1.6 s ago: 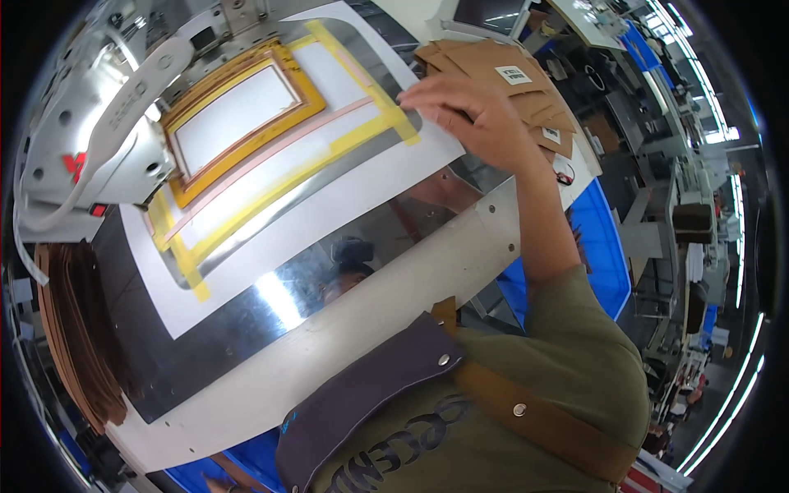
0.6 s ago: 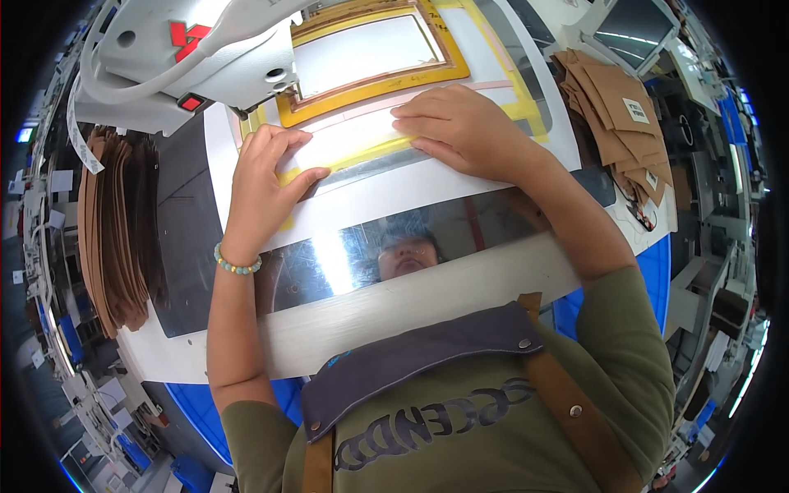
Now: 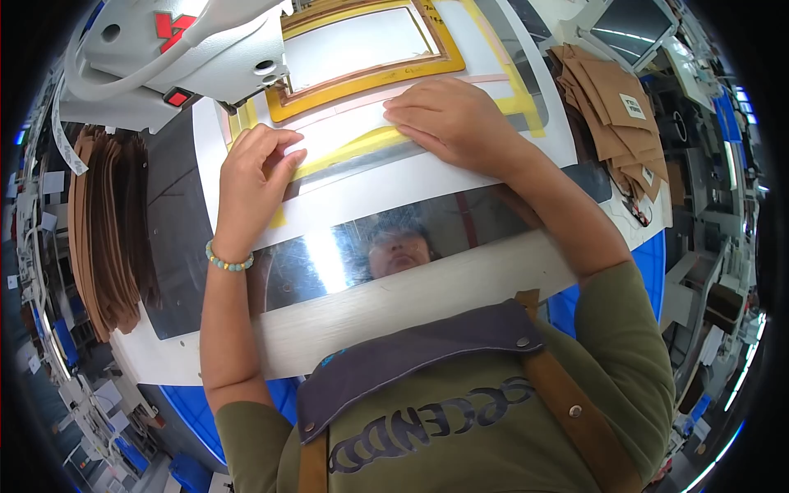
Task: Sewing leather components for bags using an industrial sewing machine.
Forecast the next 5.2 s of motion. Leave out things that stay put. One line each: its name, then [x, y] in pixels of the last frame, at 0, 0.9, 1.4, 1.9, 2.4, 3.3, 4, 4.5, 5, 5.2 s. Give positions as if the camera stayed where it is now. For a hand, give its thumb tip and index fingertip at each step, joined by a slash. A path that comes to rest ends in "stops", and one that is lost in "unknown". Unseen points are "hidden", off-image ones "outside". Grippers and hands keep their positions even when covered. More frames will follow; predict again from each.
white strip: [349, 132] [390, 142] [424, 58] [402, 56] [383, 55] [412, 58] [411, 48] hidden hidden hidden
left hand: [299, 154]/[294, 141] [324, 152]/[341, 129] [262, 145]/[257, 130] [282, 156]/[269, 116] [285, 153]/[272, 126] [286, 152]/[270, 127] [287, 149]/[273, 119] [284, 152]/[268, 115] [79, 217]/[75, 214] [80, 215]/[78, 214]
right hand: [405, 131]/[389, 114] [388, 104]/[372, 91] [372, 41]/[370, 45] [327, 78]/[326, 79] [391, 34]/[390, 34] [425, 56]/[420, 56] [391, 27]/[391, 40] [314, 68]/[297, 67] [460, 26]/[438, 27] [459, 31]/[439, 31]

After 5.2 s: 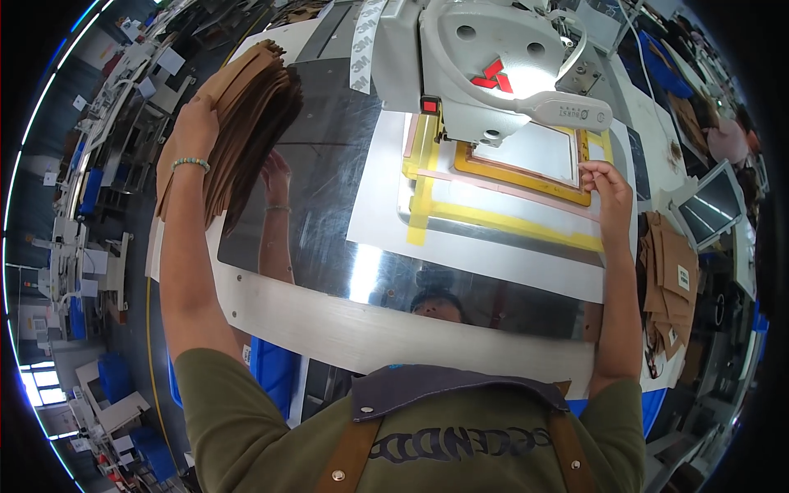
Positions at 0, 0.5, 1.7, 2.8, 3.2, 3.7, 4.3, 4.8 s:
long brown leather panel: [226, 81] [229, 100] [440, 155] [525, 148] [528, 150] [595, 173] stops
brown leather pocket with white label: [676, 266] [676, 266] [676, 266] [676, 266] [676, 266] [676, 266] [676, 260] [560, 148]
left hand: [212, 106]/[210, 103] [270, 113]/[269, 110] [337, 181]/[349, 165] [401, 195]/[413, 164] [398, 193]/[413, 158] [396, 192]/[410, 158] [391, 188]/[407, 153] [409, 150]/[411, 130]
right hand: [595, 173]/[582, 166] [575, 183]/[562, 172] [544, 214]/[541, 206] [593, 241]/[603, 215] [588, 236]/[602, 212] [588, 238]/[602, 214] [681, 265]/[682, 261] [578, 147]/[573, 143]

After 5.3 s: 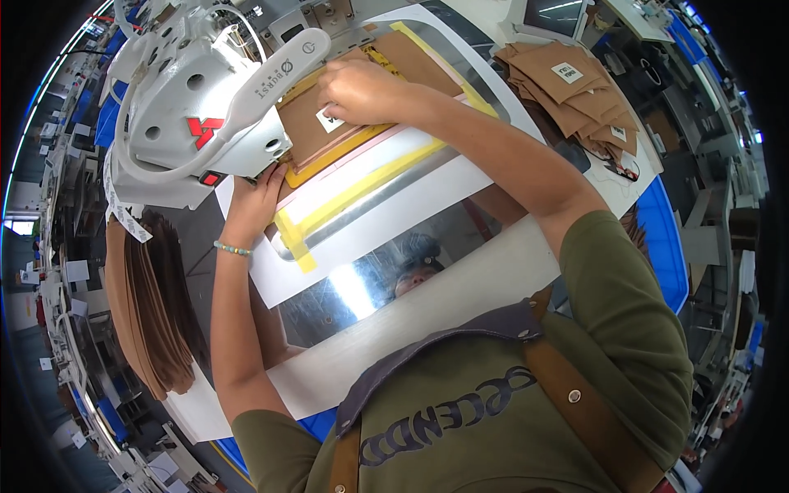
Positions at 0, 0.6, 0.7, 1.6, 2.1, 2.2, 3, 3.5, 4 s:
brown leather pocket with white label: [327, 111] [324, 110] [335, 105] [343, 100] [334, 102] [341, 100] [351, 162] [362, 156] [367, 153]
left hand: [285, 167]/[283, 155] [237, 176]/[234, 161] [258, 161]/[262, 144] [269, 152]/[274, 131] [260, 166]/[260, 147] [264, 165]/[265, 147] [249, 198]/[247, 193] [285, 223]/[290, 201] [328, 209]/[329, 176]
right hand: [334, 112]/[324, 112] [320, 149]/[295, 162] [330, 149]/[306, 161] [327, 146]/[305, 157] [318, 148]/[298, 160] [322, 150]/[305, 160] [322, 160]/[306, 165] outside [401, 136]/[378, 121]

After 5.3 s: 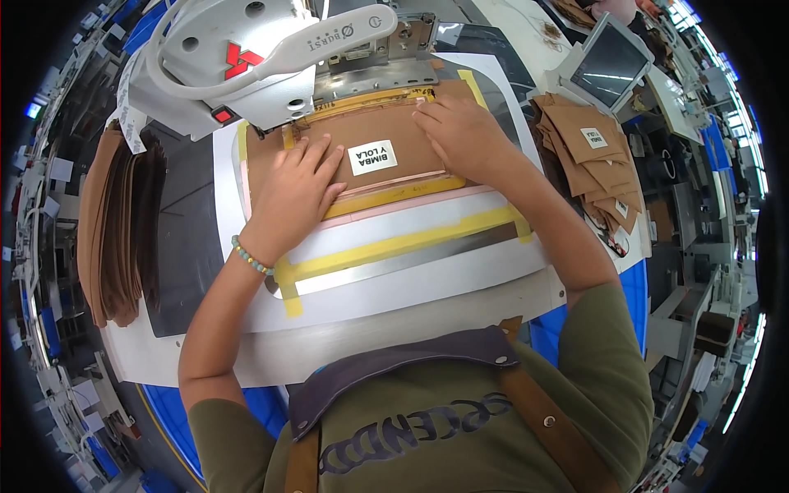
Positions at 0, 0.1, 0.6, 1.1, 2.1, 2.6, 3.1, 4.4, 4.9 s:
brown leather pocket with white label: [369, 148] [366, 147] [346, 149] [308, 166] [262, 178] [255, 180] [253, 170] [276, 134] [255, 139]
left hand: [337, 186]/[340, 148] [338, 184]/[339, 147] [345, 179]/[346, 146] [341, 181]/[344, 149] [279, 205]/[286, 175] [296, 232]/[309, 191] [293, 213]/[309, 183] [246, 158]/[255, 140] [184, 172]/[175, 152]
right hand: [437, 137]/[422, 121] [435, 135]/[421, 120] [412, 135]/[396, 124] [379, 142]/[362, 131] [362, 182]/[340, 177] [347, 212]/[319, 202] [344, 209]/[320, 197] [341, 177]/[333, 169] [385, 177]/[374, 163]

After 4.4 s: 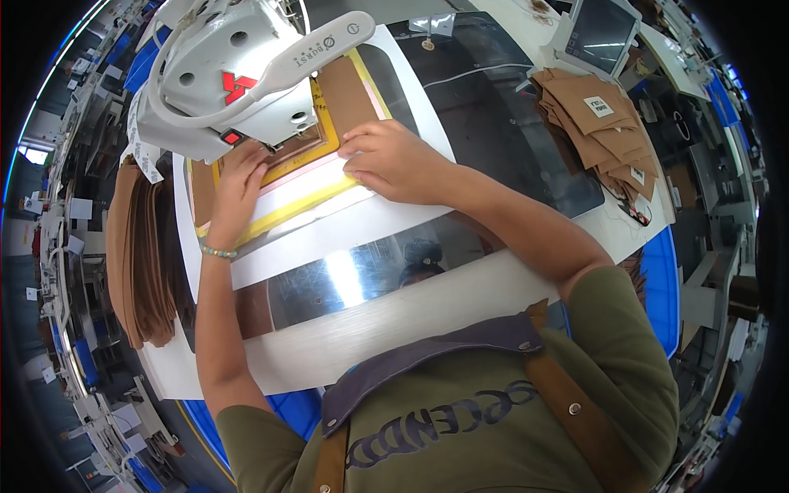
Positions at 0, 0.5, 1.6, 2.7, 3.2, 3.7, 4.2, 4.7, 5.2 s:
white strip: hidden hidden [347, 168] [350, 167] [358, 151] [362, 114] hidden hidden hidden
long brown leather panel: [345, 99] [345, 99] [378, 97] [255, 422] [261, 427] hidden hidden hidden hidden
brown leather pocket with white label: [291, 144] [271, 151] [271, 151] [265, 414] hidden hidden hidden hidden hidden
left hand: [265, 170]/[273, 152] [207, 191]/[196, 173] [285, 142]/[280, 139] [270, 450]/[255, 444] [251, 447]/[244, 454] [279, 238]/[273, 203] [341, 189]/[317, 157] [331, 185]/[312, 157] [328, 184]/[312, 154]
right hand: [359, 177]/[351, 171] [401, 172]/[389, 160] [376, 160]/[378, 155] [381, 156]/[379, 156] [381, 136]/[377, 134] [372, 105]/[372, 106] [357, 121]/[359, 118] [417, 88]/[415, 88] [428, 97]/[426, 98]

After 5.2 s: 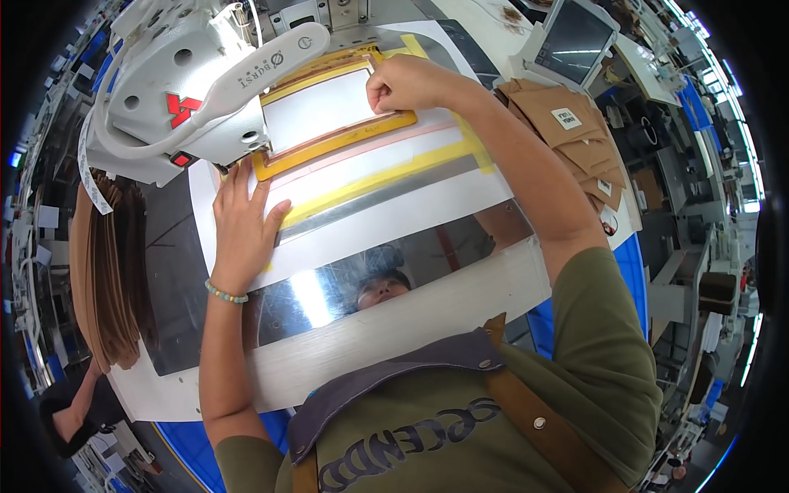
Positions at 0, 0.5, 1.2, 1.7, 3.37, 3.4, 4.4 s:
long brown leather panel: hidden hidden hidden [79, 241] [181, 231] [183, 229] [323, 111]
left hand: [281, 204]/[265, 172] [281, 204]/[265, 172] [279, 207]/[257, 173] [87, 257]/[82, 251] [164, 330]/[160, 323] [163, 328]/[160, 320] [239, 219]/[234, 189]
right hand: [385, 110]/[382, 111] [383, 103]/[388, 111] [298, 137]/[285, 139] [368, 99]/[353, 101] [269, 207]/[269, 207] [271, 206]/[272, 206] [449, 141]/[451, 116]

